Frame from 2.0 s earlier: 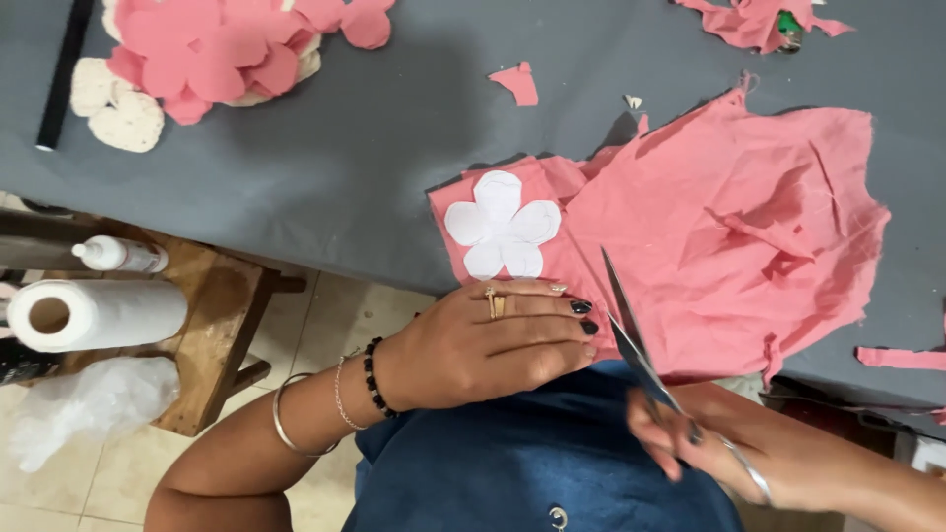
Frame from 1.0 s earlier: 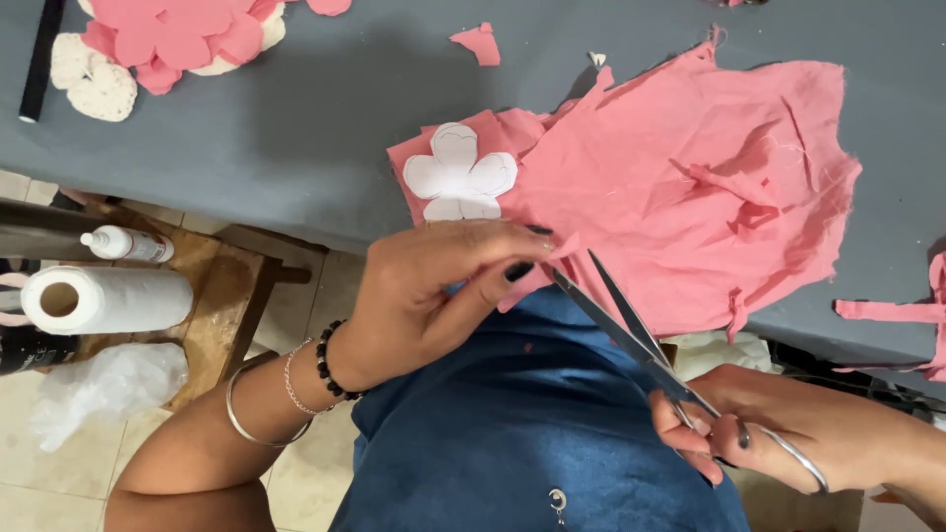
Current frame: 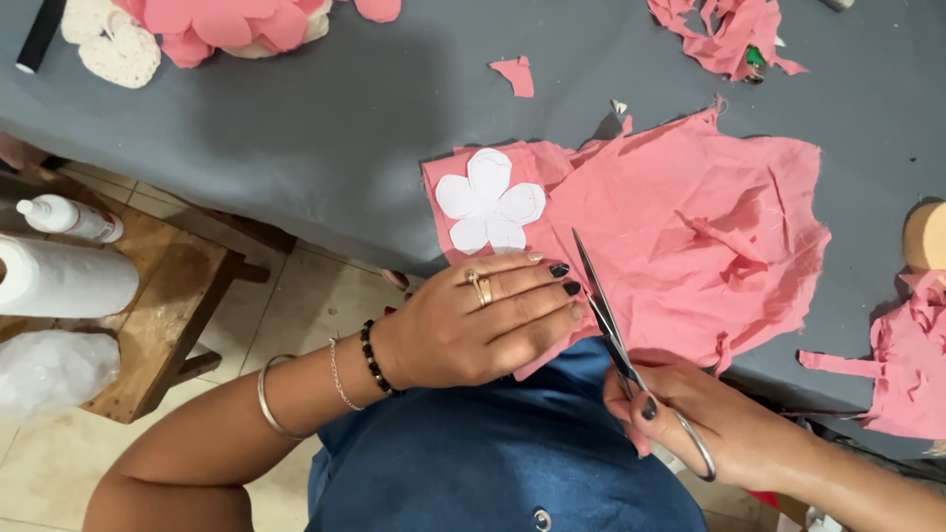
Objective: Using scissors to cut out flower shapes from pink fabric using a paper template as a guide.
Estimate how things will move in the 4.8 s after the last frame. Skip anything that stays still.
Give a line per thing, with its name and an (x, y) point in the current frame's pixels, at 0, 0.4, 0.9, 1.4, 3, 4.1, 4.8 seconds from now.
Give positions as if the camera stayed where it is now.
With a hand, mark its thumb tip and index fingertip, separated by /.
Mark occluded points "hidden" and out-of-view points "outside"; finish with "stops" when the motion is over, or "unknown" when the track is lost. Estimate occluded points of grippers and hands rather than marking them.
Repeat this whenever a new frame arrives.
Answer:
metal scissors: (624, 365) (612, 354) (609, 355) (606, 343) (712, 292) (911, 169) (875, 138)
white paper flower template: (489, 204) (489, 204) (489, 204) (489, 204) (489, 204) (675, 99) (645, 187)
folded pink fabric strip: hidden hidden hidden hidden (520, 277) (727, 169) (668, 231)
large crumpled pink fabric: (687, 244) (687, 244) (687, 244) (687, 244) (687, 244) (865, 175) (899, 162)
left hand: (570, 319)/(575, 312) (568, 318)/(569, 314) (566, 329)/(569, 316) (561, 326)/(567, 318) (509, 283)/(546, 269) (681, 195)/(792, 143) (626, 215)/(593, 212)
right hand: (641, 397)/(641, 432) (622, 383)/(630, 427) (626, 389)/(620, 431) (612, 374)/(620, 427) (685, 356)/(702, 292) (862, 195)/(899, 193) (689, 252)/(681, 212)

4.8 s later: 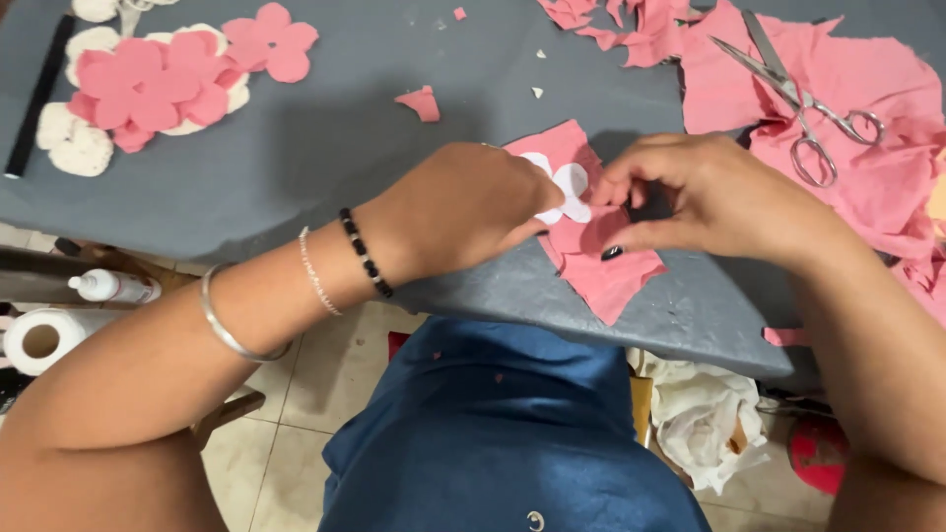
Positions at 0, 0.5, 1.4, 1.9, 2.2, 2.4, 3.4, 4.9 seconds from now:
white paper flower template: (559, 189) (543, 100) (476, 54) stops
folded pink fabric strip: (584, 229) (559, 213) (591, 232) (597, 226) (631, 147) (650, 124) (627, 243) (533, 195)
small pink fabric scrap: hidden (580, 265) (660, 107) (644, 72) stops
left hand: (543, 219)/(507, 222) (498, 100)/(531, 76) (564, 159)/(584, 143) (569, 145)/(571, 133) (568, 78)/(567, 47) (560, 78)/(572, 12) (501, 258)/(527, 268) (399, 47)/(397, 8)
right hand: (609, 246)/(596, 208) (603, 267)/(595, 254) (688, 105)/(690, 121) (589, 202)/(610, 141) (658, 153)/(668, 130) (687, 131)/(696, 112) (736, 271)/(704, 251) (675, 282)/(693, 265)

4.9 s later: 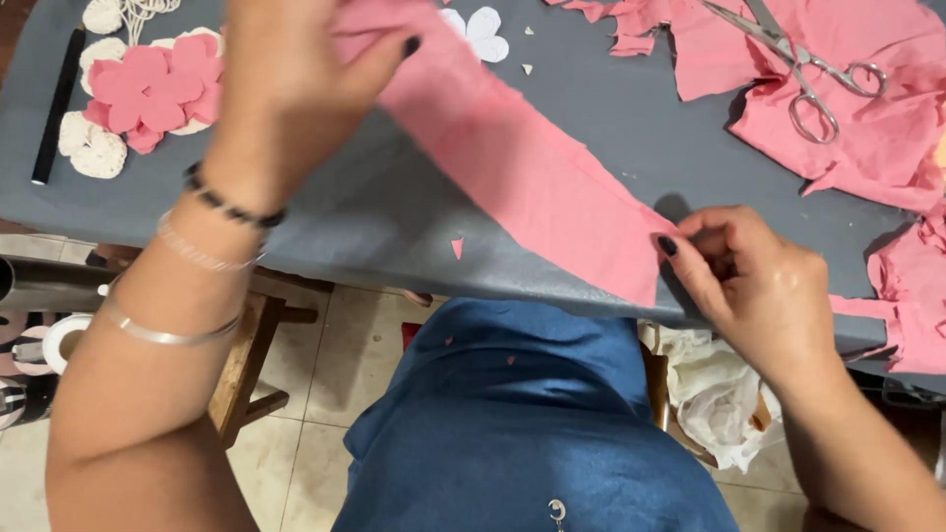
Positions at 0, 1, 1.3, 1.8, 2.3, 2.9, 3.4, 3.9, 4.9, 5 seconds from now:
white paper flower template: (476, 35) (476, 35) (476, 35) (476, 35) (476, 35) (468, 39) (621, 184) (582, 191) (574, 190) (574, 190)
folded pink fabric strip: (517, 163) (560, 183) (557, 185) (556, 180) (569, 193) (583, 209) stops
left hand: (385, 32)/outside (609, 253)/(627, 221) (606, 251)/(610, 236) (598, 336)/(612, 229) (525, 267)/(548, 150) (469, 63)/(449, 22) (588, 164)/(587, 165) (548, 180)/(552, 165) (554, 167)/(562, 130) (556, 167)/(559, 131)
right hand: (674, 250)/(692, 233) (613, 347)/(620, 267) (614, 342)/(619, 272) (632, 346)/(641, 267) (582, 347)/(590, 250) (581, 315)/(591, 245) (581, 311)/(596, 242) (580, 313)/(595, 241) (579, 328)/(594, 237) (578, 324)/(594, 234)

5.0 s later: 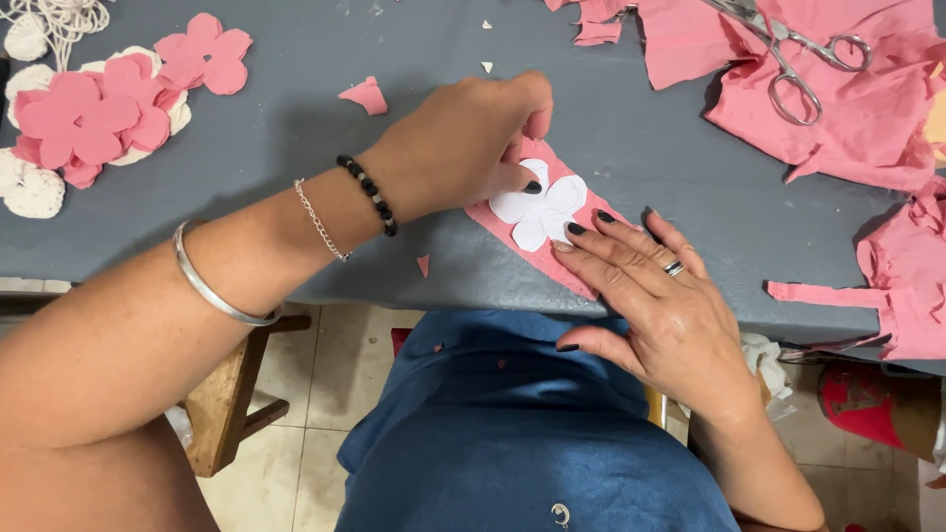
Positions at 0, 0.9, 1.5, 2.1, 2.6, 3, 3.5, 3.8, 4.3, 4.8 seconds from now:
white paper flower template: (540, 204) (539, 204) (539, 204) (593, 170) (650, 41) (651, 19) (648, 12) (635, 28) (632, 32) (628, 37)
folded pink fabric strip: (550, 222) (549, 210) (550, 210) (590, 147) (652, 14) outside outside outside outside outside
left hand: (523, 175)/(523, 138) (523, 212)/(468, 132) (511, 195)/(480, 173) (546, 130)/(540, 78) outside (617, 44)/outside (600, 18)/outside (576, 38)/(641, 3) (574, 41)/outside (578, 50)/(649, 2)
right hand: (555, 343)/(564, 249) (554, 339)/(564, 250) (553, 339)/(563, 249) (660, 261)/(759, 95) (658, 14)/(668, 7) outside outside outside outside outside/(712, 10)

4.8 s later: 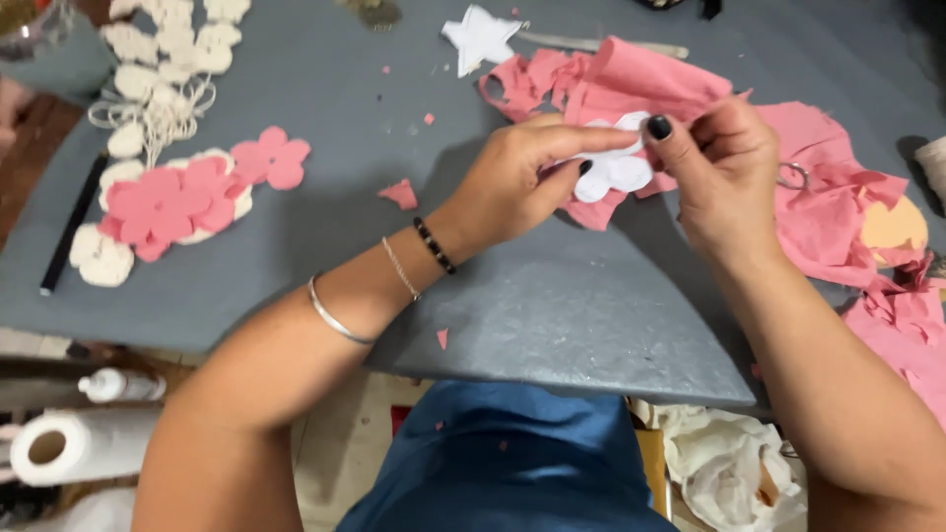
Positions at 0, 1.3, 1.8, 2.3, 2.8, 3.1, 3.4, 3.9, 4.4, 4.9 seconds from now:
metal scissors: (783, 174) (783, 174) (728, 150) (834, 48) (726, 88) (733, 96) (737, 103) (675, 120) stops
white paper flower template: (613, 158) (588, 108) (585, 101) (571, 62) (586, 73) (543, 27) (380, 91) (216, 361) (448, 329) (573, 207)
folded pink fabric strip: (628, 111) (592, 104) (593, 73) (568, 44) (581, 42) (542, 75) (429, 170) (140, 300) (431, 283) (573, 198)
small sewing pin: hidden hidden hidden hidden hidden hidden hidden hidden (374, 102) (639, 123)
left hand: (575, 165)/(628, 136) (556, 134)/(605, 54) (545, 130)/(601, 47) (539, 103)/outside (551, 113)/(592, 5) (522, 66)/outside (368, 147)/(255, 12) (232, 408)/(120, 329) (419, 358)/(429, 295) (551, 212)/(595, 165)
right hand: (656, 121)/(676, 142) (784, 182)/(771, 150) (775, 192)/(792, 152) (795, 71)/(826, 60) (657, 125)/(634, 148) (696, 137)/(729, 121) (758, 138)/(774, 118) (417, 105)/(393, 89) (406, 86)/(404, 94) (655, 112)/(693, 101)

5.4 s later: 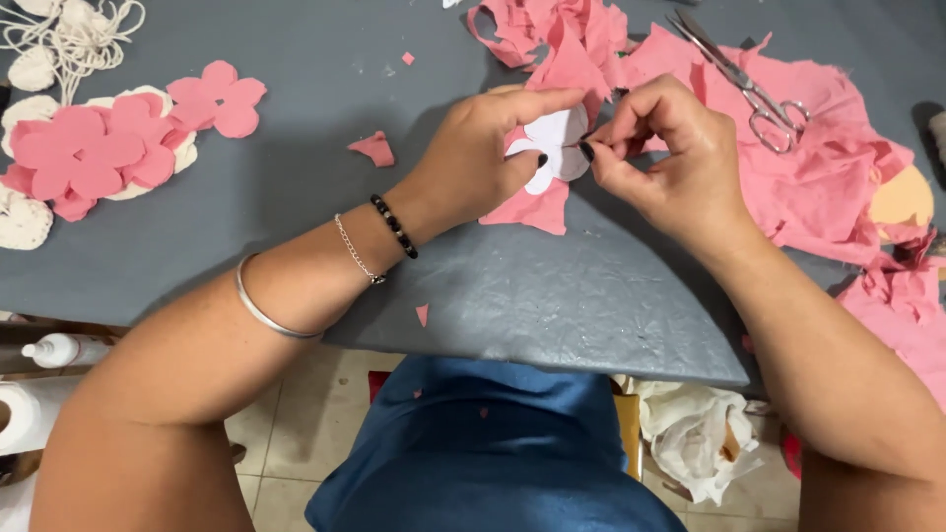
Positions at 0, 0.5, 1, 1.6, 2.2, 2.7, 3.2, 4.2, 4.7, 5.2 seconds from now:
white paper flower template: (551, 148) (549, 149) (558, 143) (571, 149) (580, 158) (583, 143) (608, 127) (644, 93) (614, 129) (611, 110)
folded pink fabric strip: (544, 148) (542, 152) (552, 146) (563, 144) (580, 125) (594, 101) (619, 76) (638, 87) (632, 106) (623, 94)
small sewing pin: (578, 143) (568, 147) (575, 133) (591, 127) hidden hidden hidden hidden hidden hidden
left hand: (519, 155)/(578, 96) (526, 157)/(575, 99) (535, 152)/(585, 93) (549, 152)/(599, 87) (554, 157)/(603, 99) (553, 153)/(600, 101) (606, 92)/outside (585, 138)/(612, 65) (601, 106)/(610, 121) (606, 84)/(627, 53)
right hand: (594, 140)/(620, 141) (582, 155)/(599, 153) (590, 139)/(622, 130) (600, 135)/(629, 111) (624, 118)/(637, 95) (592, 144)/(614, 121) (629, 99)/(656, 53) (696, 70)/(732, 34) (663, 103)/(690, 55) (662, 85)/(676, 49)

